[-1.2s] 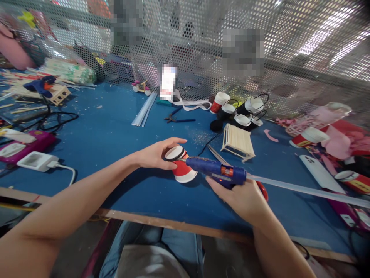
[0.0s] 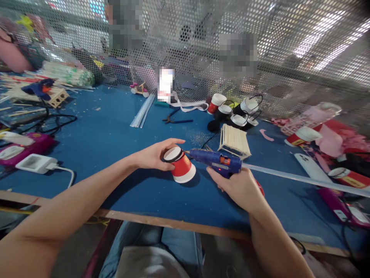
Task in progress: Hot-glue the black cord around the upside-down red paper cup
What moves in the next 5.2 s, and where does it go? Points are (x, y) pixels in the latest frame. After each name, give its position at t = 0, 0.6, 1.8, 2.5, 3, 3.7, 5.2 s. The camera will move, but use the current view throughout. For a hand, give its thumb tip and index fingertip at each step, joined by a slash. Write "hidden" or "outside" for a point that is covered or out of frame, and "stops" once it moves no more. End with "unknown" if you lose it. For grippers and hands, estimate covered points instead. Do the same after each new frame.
red paper cup: (181, 166) (181, 165) (181, 166) (181, 166) (182, 166) (190, 167) (190, 175)
blue hot glue gun: (219, 161) (220, 163) (218, 168) (228, 153) (243, 134) (243, 141) (243, 141)
black cord: (204, 144) (204, 144) (204, 144) (204, 144) (204, 144) (204, 144) (198, 156)
left hand: (176, 170)/(185, 142) (175, 170)/(185, 142) (177, 168)/(185, 140) (176, 170)/(186, 141) (177, 169)/(186, 142) (182, 177)/(192, 143) (185, 177)/(191, 155)
right hand: (214, 167)/(209, 170) (213, 170)/(209, 173) (212, 178)/(203, 176) (214, 161)/(221, 169) (239, 136)/(244, 147) (198, 143)/(186, 163) (205, 145)/(203, 149)

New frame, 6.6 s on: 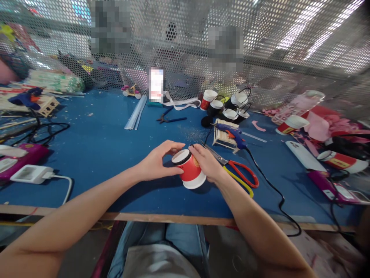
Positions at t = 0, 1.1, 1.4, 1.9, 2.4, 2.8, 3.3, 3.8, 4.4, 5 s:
red paper cup: (190, 169) (190, 164) (186, 164) (184, 165) (182, 167) (184, 162) (174, 138) (186, 160) (182, 163) (179, 158)
blue hot glue gun: (232, 134) (232, 134) (232, 134) (232, 134) (232, 134) (232, 134) (232, 134) (231, 132) (236, 124) (213, 155)
black cord: (191, 148) (191, 151) (189, 151) (184, 152) (183, 154) (187, 153) (192, 140) (200, 155) (197, 153) (200, 138)
left hand: (182, 172)/(186, 147) (179, 165)/(180, 158) (186, 171)/(182, 145) (186, 170)/(184, 149) (182, 166)/(183, 150) (176, 161)/(179, 146) (167, 147)/(165, 125) (175, 163)/(180, 143) (175, 162)/(177, 145) (174, 155)/(172, 140)
right hand: (187, 146)/(193, 155) (193, 144)/(197, 152) (192, 146)/(195, 151) (189, 149)/(190, 152) (186, 152)/(186, 154) (194, 146)/(194, 149) (191, 156)/(198, 163) (232, 139)/(235, 139) (225, 137)/(230, 140) (202, 163)/(211, 170)

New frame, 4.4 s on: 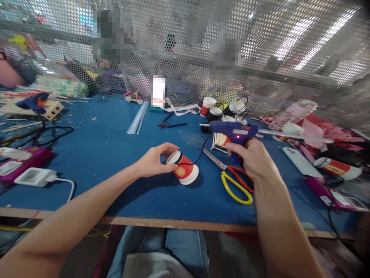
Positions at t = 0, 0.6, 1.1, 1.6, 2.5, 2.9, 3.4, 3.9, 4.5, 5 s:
blue hot glue gun: (234, 132) (213, 161) (210, 162) (209, 163) (212, 162) (208, 165) (210, 164) (214, 162) (214, 162) (209, 169)
black cord: (198, 158) (202, 145) stops
left hand: (176, 167)/(179, 151) (175, 160)/(174, 145) (175, 161)/(174, 145) (176, 161)/(174, 145) (173, 164)/(176, 150) (175, 163)/(176, 146) (175, 164)/(176, 144) (173, 166)/(178, 147) stops
right hand: (224, 144)/(229, 146) (203, 168)/(211, 175) (204, 168)/(206, 174) (204, 168)/(204, 173) (206, 171)/(204, 173) (204, 171)/(203, 176) (204, 172)/(205, 176) (209, 174)/(204, 172) (207, 173)/(205, 172) (202, 176)/(205, 178)

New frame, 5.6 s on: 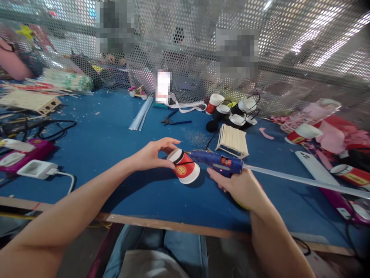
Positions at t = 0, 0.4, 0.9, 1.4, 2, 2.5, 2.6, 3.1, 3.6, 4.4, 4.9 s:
red paper cup: (184, 167) (185, 166) (184, 163) (183, 161) (181, 167) (183, 168) (183, 169) (184, 173) (186, 175) (187, 171) (187, 169)
blue hot glue gun: (220, 162) (237, 143) (247, 132) (236, 141) stops
black cord: (207, 145) (207, 145) (207, 145) (207, 145) (207, 145) (207, 145) (207, 145) (187, 153) stops
left hand: (175, 168)/(180, 145) (175, 167)/(180, 143) (175, 165)/(179, 142) (175, 164)/(179, 140) (172, 166)/(178, 143) (172, 166)/(179, 142) (172, 167)/(179, 144) (174, 170)/(181, 149) (176, 174)/(184, 152) (178, 172)/(185, 150) (176, 155)/(179, 157)
right hand: (209, 170)/(212, 177) (225, 150)/(228, 153) (242, 133)/(247, 145) (211, 142)/(209, 155) (232, 147)/(230, 157) (190, 149)/(183, 165) (188, 143)/(177, 151) (190, 145)/(190, 150) (187, 148)/(191, 157) (190, 146)/(196, 157) (191, 146)/(197, 157)

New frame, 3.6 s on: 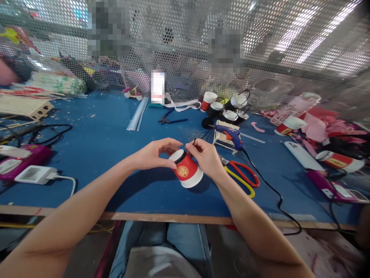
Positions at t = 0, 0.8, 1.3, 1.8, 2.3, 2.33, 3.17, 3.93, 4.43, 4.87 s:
red paper cup: (187, 169) (188, 165) (187, 164) (187, 165) (183, 166) (182, 166) (186, 166) (181, 166) (181, 165) (181, 158)
black cord: (187, 151) (188, 149) (187, 151) (187, 152) (183, 154) (183, 153) (187, 150) (198, 150) (198, 150) (197, 155)
left hand: (177, 168)/(183, 147) (179, 167)/(184, 145) (176, 151)/(179, 153) (175, 157)/(178, 156) (181, 163)/(182, 147) (182, 163)/(182, 147) (179, 163)/(182, 150) (175, 161)/(181, 146) (174, 161)/(181, 145) (174, 156)/(178, 142)
right hand: (186, 144)/(190, 152) (188, 142)/(195, 152) (189, 142)/(196, 152) (190, 144)/(196, 152) (185, 149)/(188, 154) (185, 149)/(188, 154) (190, 145)/(192, 151) (232, 130)/(230, 133) unknown

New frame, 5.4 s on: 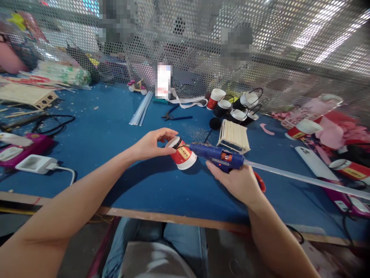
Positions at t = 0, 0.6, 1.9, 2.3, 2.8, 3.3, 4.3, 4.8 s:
blue hot glue gun: (220, 157) (215, 158) (216, 161) (214, 162) (220, 156) stops
left hand: (175, 151)/(178, 135) (176, 151)/(177, 135) (175, 156)/(180, 138) (176, 156)/(179, 138) (173, 158)/(182, 139) stops

